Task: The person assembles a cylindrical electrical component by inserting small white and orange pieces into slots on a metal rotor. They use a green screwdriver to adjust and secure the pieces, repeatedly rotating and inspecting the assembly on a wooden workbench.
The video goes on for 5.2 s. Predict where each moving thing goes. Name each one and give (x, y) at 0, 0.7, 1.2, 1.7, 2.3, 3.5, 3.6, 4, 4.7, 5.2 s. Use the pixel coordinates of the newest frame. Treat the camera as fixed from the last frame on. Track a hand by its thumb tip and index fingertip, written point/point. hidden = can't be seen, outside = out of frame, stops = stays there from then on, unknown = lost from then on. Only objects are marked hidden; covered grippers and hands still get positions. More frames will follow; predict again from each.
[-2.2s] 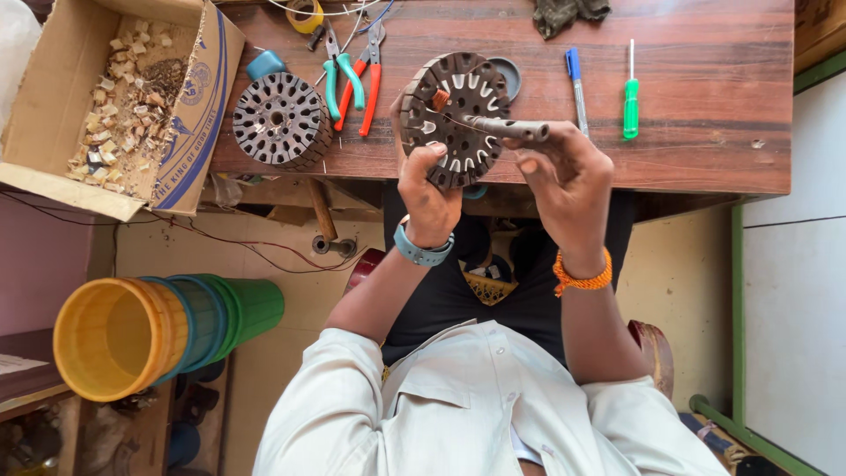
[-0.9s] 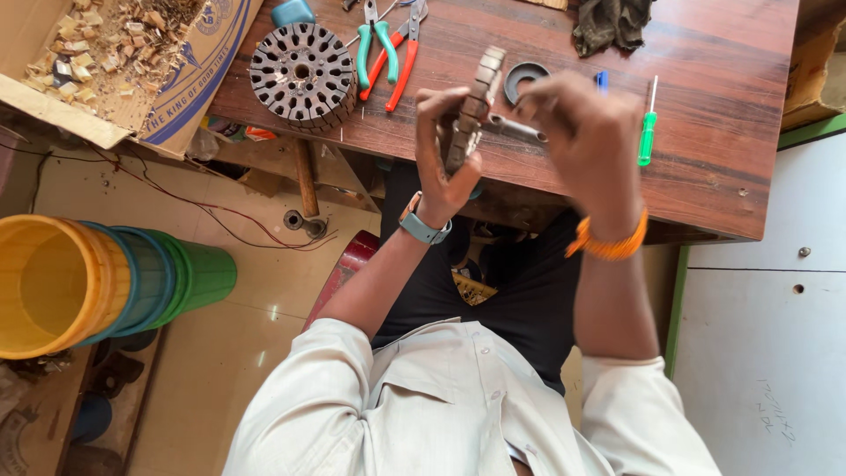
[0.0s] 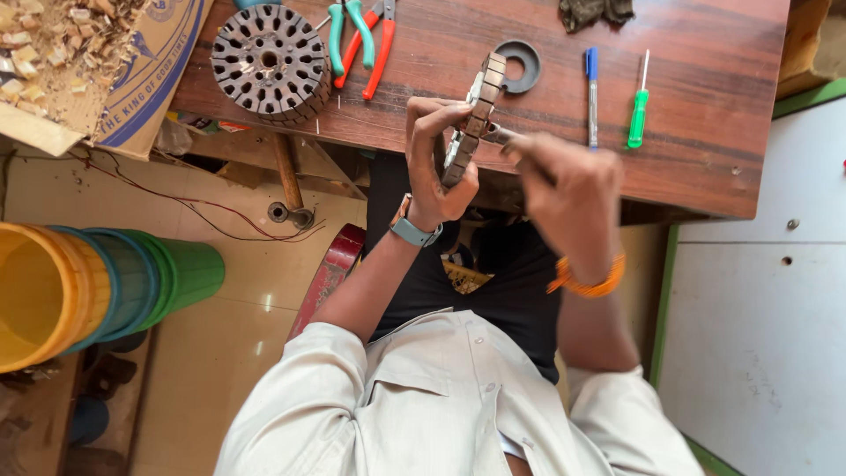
slotted metal rotor disc with shaft: (476, 120) (491, 132) (497, 116) (497, 16) (526, 50) (524, 65) stops
left hand: (466, 162)/(462, 108) (467, 171)/(477, 116) (489, 159)/(470, 105) (497, 35)/outside (496, 67)/(542, 31) unknown
right hand: (523, 158)/(517, 151) (530, 157)/(523, 151) (590, 222)/(570, 219) (624, 181)/(602, 190) (598, 216)/(579, 219) (577, 206)/(559, 213) (584, 196)/(566, 204) (575, 118)/(564, 109) (529, 135)/(530, 128) (520, 142)/(520, 140)

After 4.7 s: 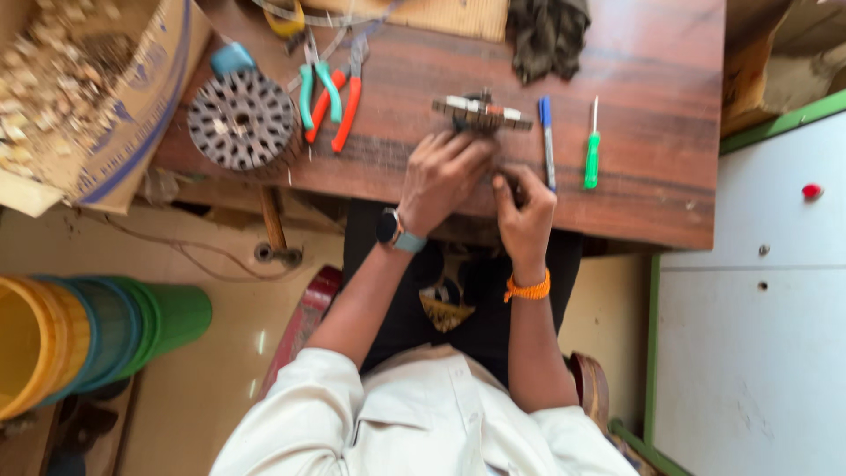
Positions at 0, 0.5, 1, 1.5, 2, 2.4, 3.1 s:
left hand: (484, 160)/(490, 145) (486, 155)/(483, 146) (486, 163)/(482, 153) (482, 160)/(480, 149) (498, 155)/(493, 149) (497, 147)/(495, 144) (499, 146)/(498, 141)
right hand: (496, 176)/(497, 170) (488, 183)/(488, 181) (486, 191)/(489, 189) (503, 195)/(506, 196) (527, 120)/(536, 124) (530, 99)/(539, 101) (537, 95)/(572, 120)

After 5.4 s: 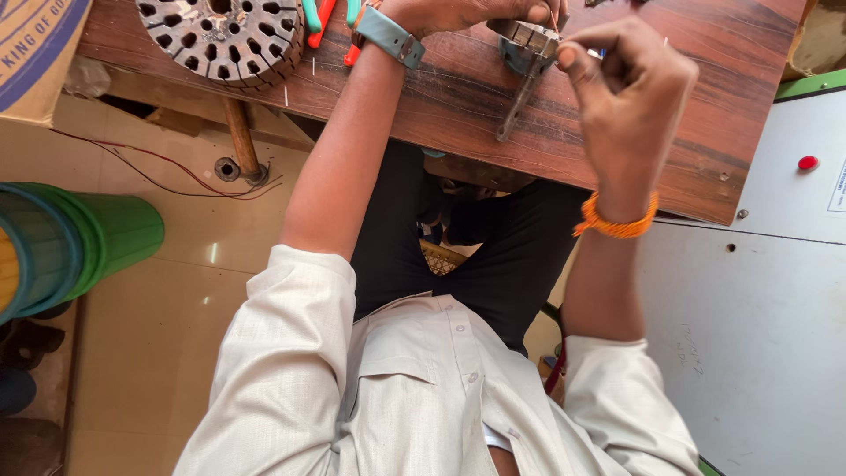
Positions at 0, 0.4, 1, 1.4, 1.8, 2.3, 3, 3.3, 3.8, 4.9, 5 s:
slotted metal rotor disc with shaft: (542, 42) (547, 44) (545, 47) (543, 49) (546, 52) (551, 59) (548, 84) (554, 65) (549, 89) (537, 100) (536, 100)
left hand: (584, 10)/(595, 19) (578, 29)/(592, 28) (567, 35)/(580, 26) (532, 75)/(559, 21) (540, 69)/(545, 24) (546, 86)/(554, 36) (536, 140)/(564, 59) (527, 127)/(547, 36) (529, 101)/(532, 95) (524, 95)/(519, 83) (524, 96)/(520, 84)
right hand: (555, 31)/(569, 39) (536, 85)/(538, 94) (513, 94)/(512, 103) (515, 115)/(518, 122) (521, 115)/(526, 123) (515, 143)/(519, 142) (507, 206)/(507, 191) (516, 187)/(516, 178) (509, 169)/(515, 164) (514, 175)/(514, 171) (520, 171)/(520, 168)

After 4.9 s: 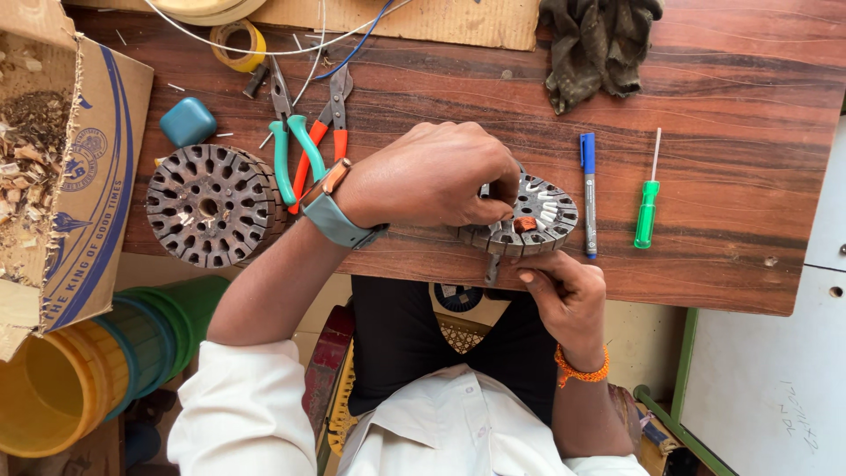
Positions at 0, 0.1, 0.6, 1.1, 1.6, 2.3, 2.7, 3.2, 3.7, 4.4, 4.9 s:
slotted metal rotor disc with shaft: (518, 216) (518, 215) (513, 213) (514, 208) (511, 198) (521, 195) (519, 188) (523, 179) (520, 184) (526, 170) (513, 182)
left hand: (502, 215)/(500, 198) (502, 216)/(500, 199) (498, 221)/(502, 197) (499, 239)/(516, 207) (493, 223)/(505, 197) (516, 211)/(523, 185) (523, 213)/(522, 179) (517, 177)/(493, 80) (506, 173)/(505, 117) (533, 187)/(534, 156) (511, 199)/(506, 175)
right hand: (521, 267)/(521, 263) (528, 262)/(527, 259) (544, 249)/(538, 253) (534, 245)/(531, 243) (542, 254)/(542, 250) (563, 174)/(563, 182) (528, 124)/(535, 125) (550, 145)/(570, 151) (535, 216)/(540, 222) (579, 218)/(585, 214) (582, 234)/(585, 229)

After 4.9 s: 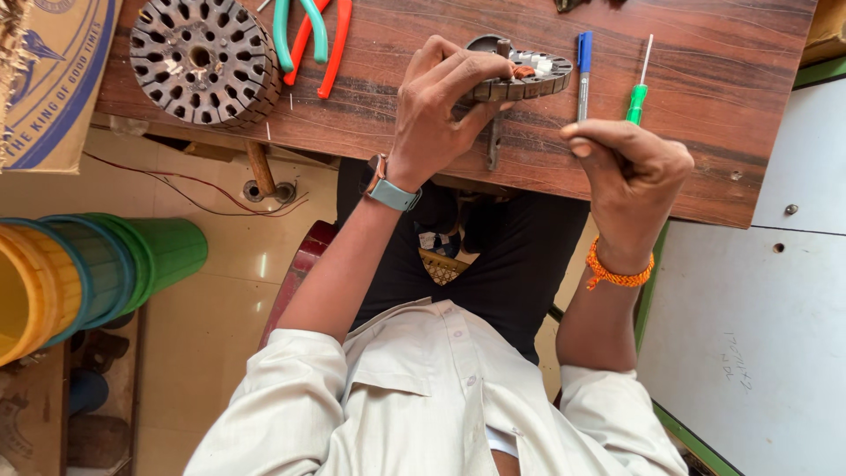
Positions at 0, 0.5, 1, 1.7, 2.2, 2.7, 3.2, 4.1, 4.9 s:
left hand: (506, 103)/(506, 67) (523, 114)/(506, 48) (505, 67)/outside (506, 70)/(532, 15) (515, 107)/(521, 60) (512, 102)/(507, 60) (514, 102)/(519, 59) stops
right hand: (573, 133)/(576, 129) outside (538, 61)/(546, 71) (498, 130)/(502, 139) (538, 146)/(541, 144) (551, 83)/(558, 77) (550, 50)/(556, 55) (564, 47)/(572, 51) (532, 18)/(551, 15)

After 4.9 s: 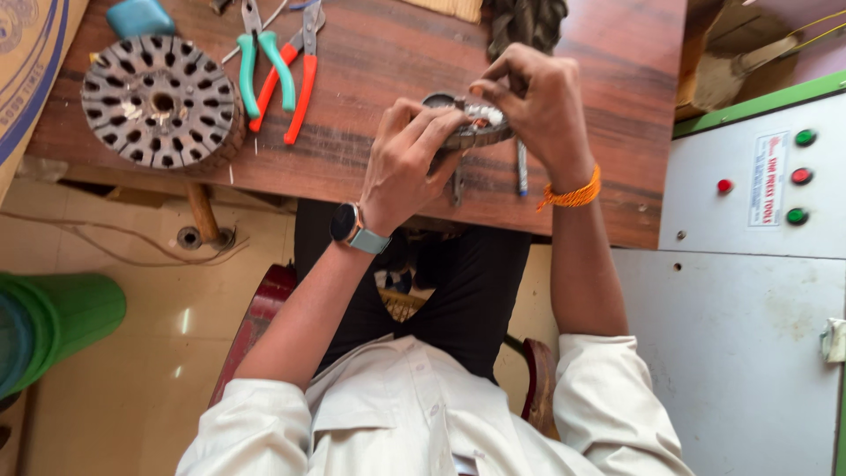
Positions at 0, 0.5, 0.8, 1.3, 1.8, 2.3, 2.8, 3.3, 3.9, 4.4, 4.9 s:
left hand: (461, 151)/(465, 111) (478, 106)/(460, 35) (469, 118)/(484, 57) (471, 116)/(480, 79) (471, 148)/(478, 110) (465, 141)/(478, 110) (471, 104)/(433, 25) (470, 123)/(486, 52) (476, 142)/(482, 96) (465, 143)/(478, 112) (468, 146)/(471, 112)
right hand: (474, 80)/(489, 79) (480, 77)/(495, 77) (498, 133)/(504, 143) (463, 177)/(469, 184) (518, 189)/(523, 185) (518, 98)/(524, 107) (483, 62)/(480, 58) (469, 157)/(476, 160) (458, 186)/(461, 195) (519, 142)/(521, 143) (492, 93)/(500, 96)

